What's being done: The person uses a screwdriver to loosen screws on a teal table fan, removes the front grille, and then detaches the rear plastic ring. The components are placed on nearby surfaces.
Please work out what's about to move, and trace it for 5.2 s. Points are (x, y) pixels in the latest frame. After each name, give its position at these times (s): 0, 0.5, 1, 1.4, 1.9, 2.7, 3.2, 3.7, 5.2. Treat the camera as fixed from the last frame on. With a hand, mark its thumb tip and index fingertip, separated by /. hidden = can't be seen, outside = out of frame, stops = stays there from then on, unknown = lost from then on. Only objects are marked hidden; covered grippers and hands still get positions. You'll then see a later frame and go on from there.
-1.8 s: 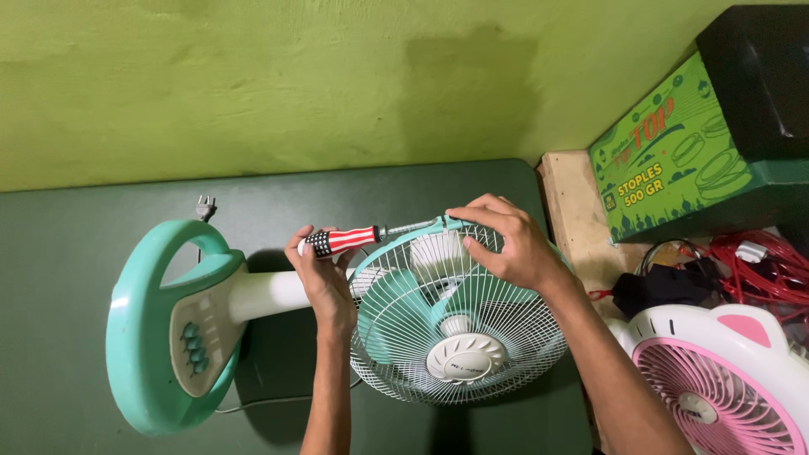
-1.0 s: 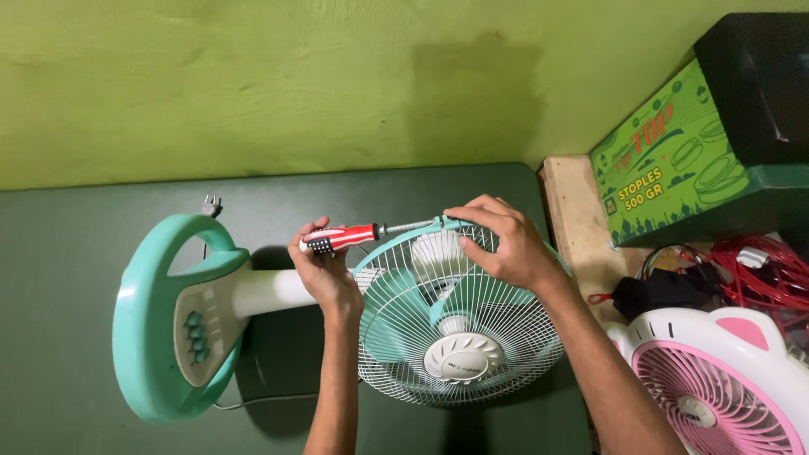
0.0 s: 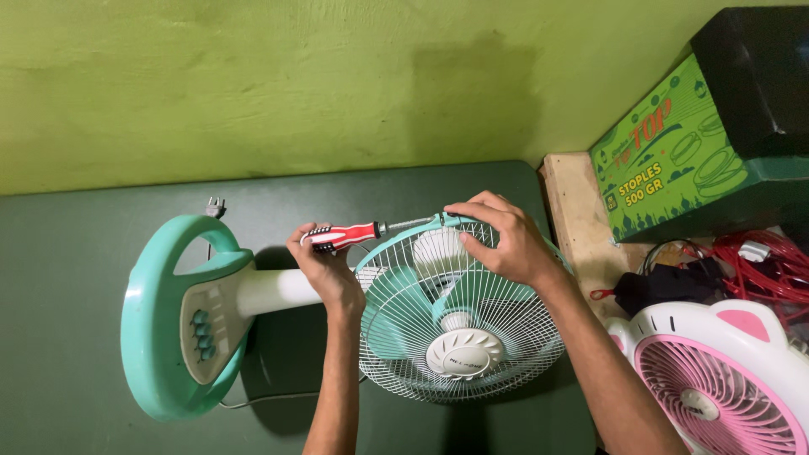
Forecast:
right hand: (463, 237)/(451, 211) (463, 236)/(451, 210) (464, 235)/(452, 210) (465, 235)/(452, 211) (463, 235)/(452, 211) (470, 235)/(452, 212) stops

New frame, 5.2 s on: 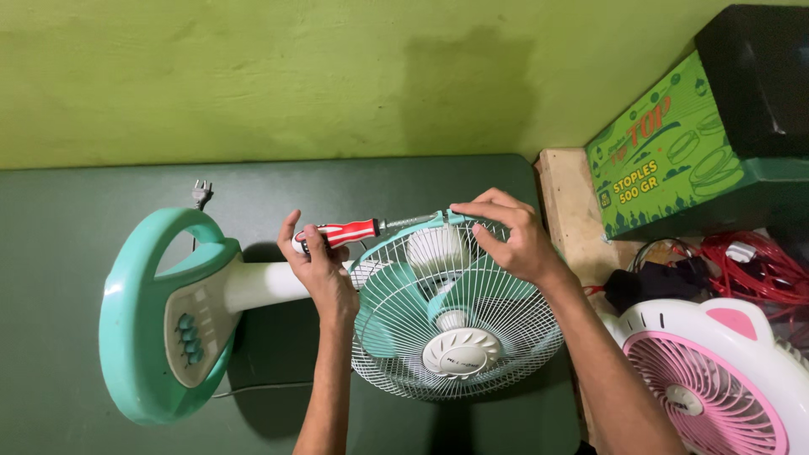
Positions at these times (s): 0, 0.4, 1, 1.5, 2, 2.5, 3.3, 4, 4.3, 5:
left hand: (307, 228)/(297, 213) (303, 234)/(299, 214) (302, 232)/(302, 217) (300, 233)/(305, 217) (298, 232)/(305, 222) (299, 243)/(306, 222) (298, 233)/(303, 217) (304, 238)/(290, 217) (298, 244)/(303, 219) (297, 242)/(302, 219)

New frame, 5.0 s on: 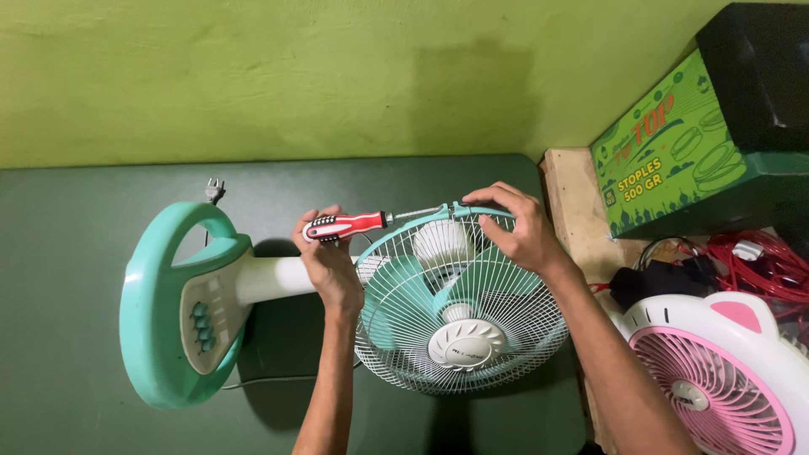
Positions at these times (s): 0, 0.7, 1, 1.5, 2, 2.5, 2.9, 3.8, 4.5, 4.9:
left hand: (306, 233)/(310, 212) (309, 231)/(310, 209) (309, 233)/(308, 212) (313, 234)/(312, 216) (311, 230)/(316, 212) (315, 236)/(314, 218) (313, 234)/(313, 218) (319, 236)/(314, 217) (320, 241)/(314, 217) (318, 233)/(319, 220)

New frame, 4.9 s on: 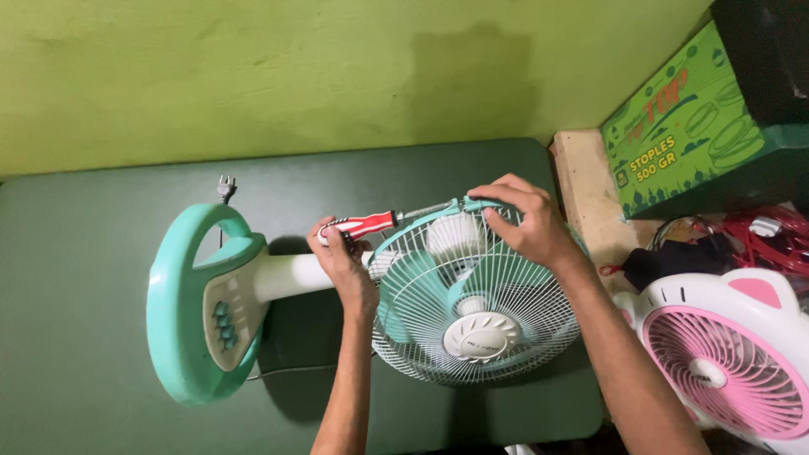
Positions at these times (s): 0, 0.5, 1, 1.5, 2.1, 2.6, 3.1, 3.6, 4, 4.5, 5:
screwdriver with stars-and-stripes handle: (377, 222) (376, 221) (374, 217) (374, 221) (375, 217) (375, 216) (375, 215) (376, 214) (375, 217) (375, 216) (339, 246)
left hand: (330, 230)/(330, 217) (323, 223)/(329, 214) (320, 211)/(319, 206) (314, 225)/(322, 206) (316, 214)/(321, 203) (319, 213)/(316, 200) (320, 220)/(322, 203) (322, 221)/(321, 203) (328, 214)/(313, 204) (326, 221)/(316, 204) (285, 243)/(287, 249)

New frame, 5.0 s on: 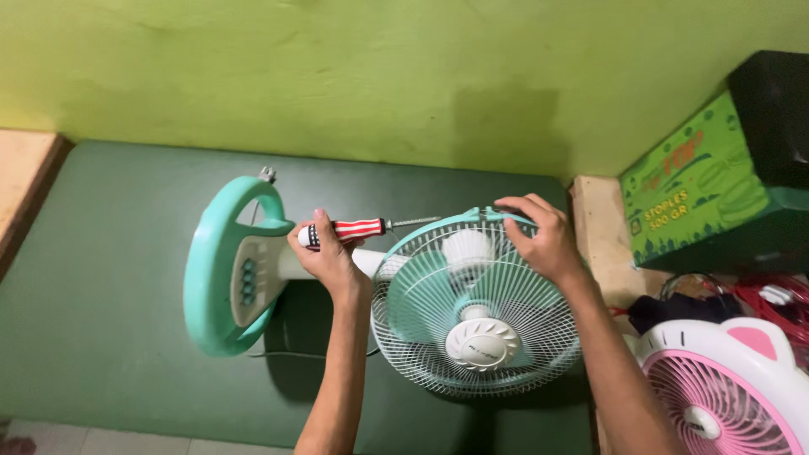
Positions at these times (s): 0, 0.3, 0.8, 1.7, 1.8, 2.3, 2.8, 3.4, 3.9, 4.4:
screwdriver with stars-and-stripes handle: (364, 229) (304, 234) (84, 280) outside outside outside (21, 278) (38, 281) (33, 265) (33, 265)
left hand: (317, 218)/(316, 226) (265, 247)/(262, 257) (47, 321)/(41, 333) outside outside outside (21, 285)/(17, 276) (39, 289)/(32, 276) (6, 279)/(10, 269) (69, 364)/(85, 346)
right hand: (508, 220)/(502, 203) (495, 210)/(488, 193) (169, 291)/(161, 261) outside outside (61, 290)/(83, 264) (68, 317)/(109, 274) (62, 321)/(106, 278) (104, 311)/(111, 290) (193, 362)/(201, 351)

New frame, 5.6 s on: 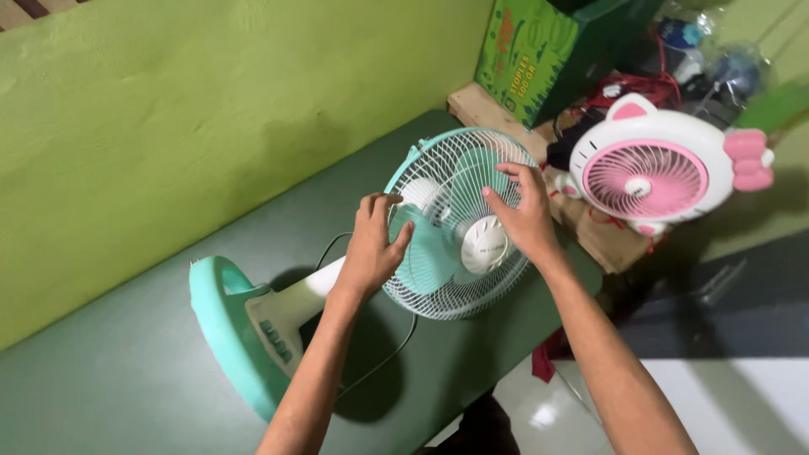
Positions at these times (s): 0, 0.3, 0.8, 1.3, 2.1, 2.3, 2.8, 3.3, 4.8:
white wire front fan grille: (465, 230) (458, 229) (452, 232) (456, 236) (458, 237) (458, 237) (456, 234) (455, 239) outside
left hand: (411, 225)/(397, 198) (432, 189)/(412, 164) (442, 183)/(405, 160) (448, 182)/(407, 161) (449, 186)/(413, 156) (446, 183)/(409, 154) (382, 214)/(385, 229) (373, 247)/(382, 257) outside
right hand: (486, 193)/(501, 168) (487, 163)/(495, 134) (474, 156)/(477, 120) (478, 175)/(486, 138) (477, 184)/(491, 155) (478, 185)/(493, 155) (491, 191)/(512, 157) (534, 194)/(527, 156) outside/(98, 444)

